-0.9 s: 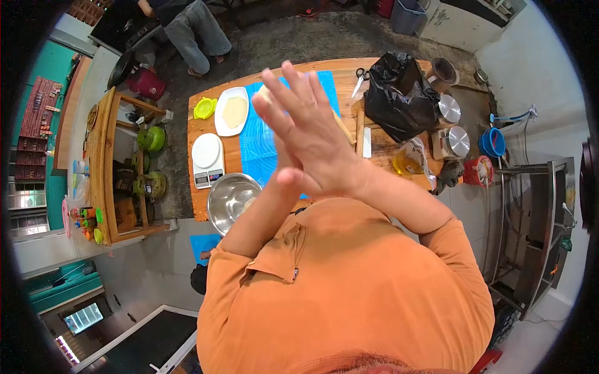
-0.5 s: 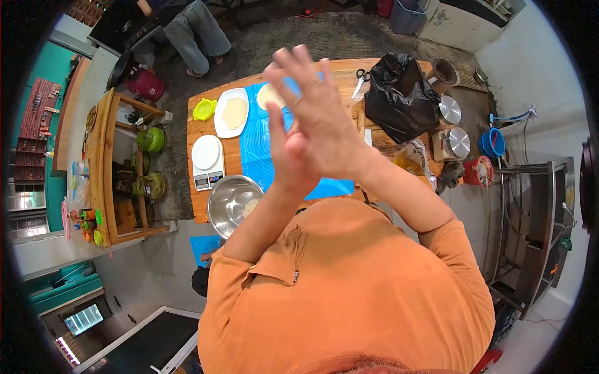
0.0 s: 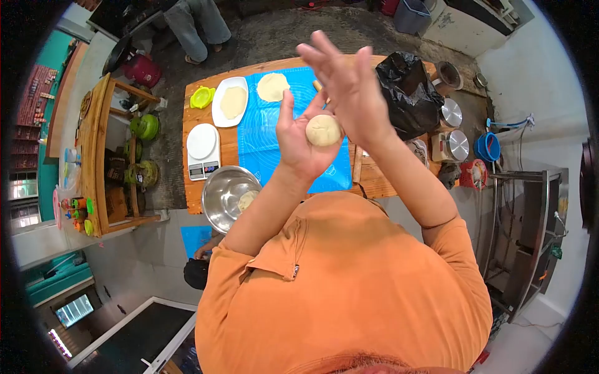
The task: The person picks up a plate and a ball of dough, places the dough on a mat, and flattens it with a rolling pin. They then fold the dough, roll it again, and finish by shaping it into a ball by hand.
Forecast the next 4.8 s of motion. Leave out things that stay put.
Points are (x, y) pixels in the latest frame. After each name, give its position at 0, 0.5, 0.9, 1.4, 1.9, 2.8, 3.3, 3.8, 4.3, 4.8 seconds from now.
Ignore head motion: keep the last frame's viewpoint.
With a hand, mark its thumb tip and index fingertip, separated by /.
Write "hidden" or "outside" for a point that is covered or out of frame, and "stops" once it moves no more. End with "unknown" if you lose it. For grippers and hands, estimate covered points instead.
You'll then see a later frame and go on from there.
round pale dough ball: (323, 131) hidden hidden hidden (325, 139) hidden hidden hidden (311, 171) (314, 161)
left hand: (282, 89)/(337, 80) (275, 97)/(323, 71) (267, 96)/(313, 68) (268, 102)/(324, 73) (273, 99)/(332, 81) (278, 105)/(338, 87) (278, 115)/(342, 87) (279, 113)/(337, 94) (264, 121)/(322, 97) (270, 120)/(328, 105)
right hand: (362, 55)/(313, 37) (274, 140)/(272, 75) (281, 133)/(288, 61) (271, 165)/(267, 85) (385, 62)/(339, 30) (290, 137)/(299, 112) (272, 179)/(269, 100) (279, 159)/(281, 98) (277, 136)/(287, 80) (289, 113)/(302, 67)

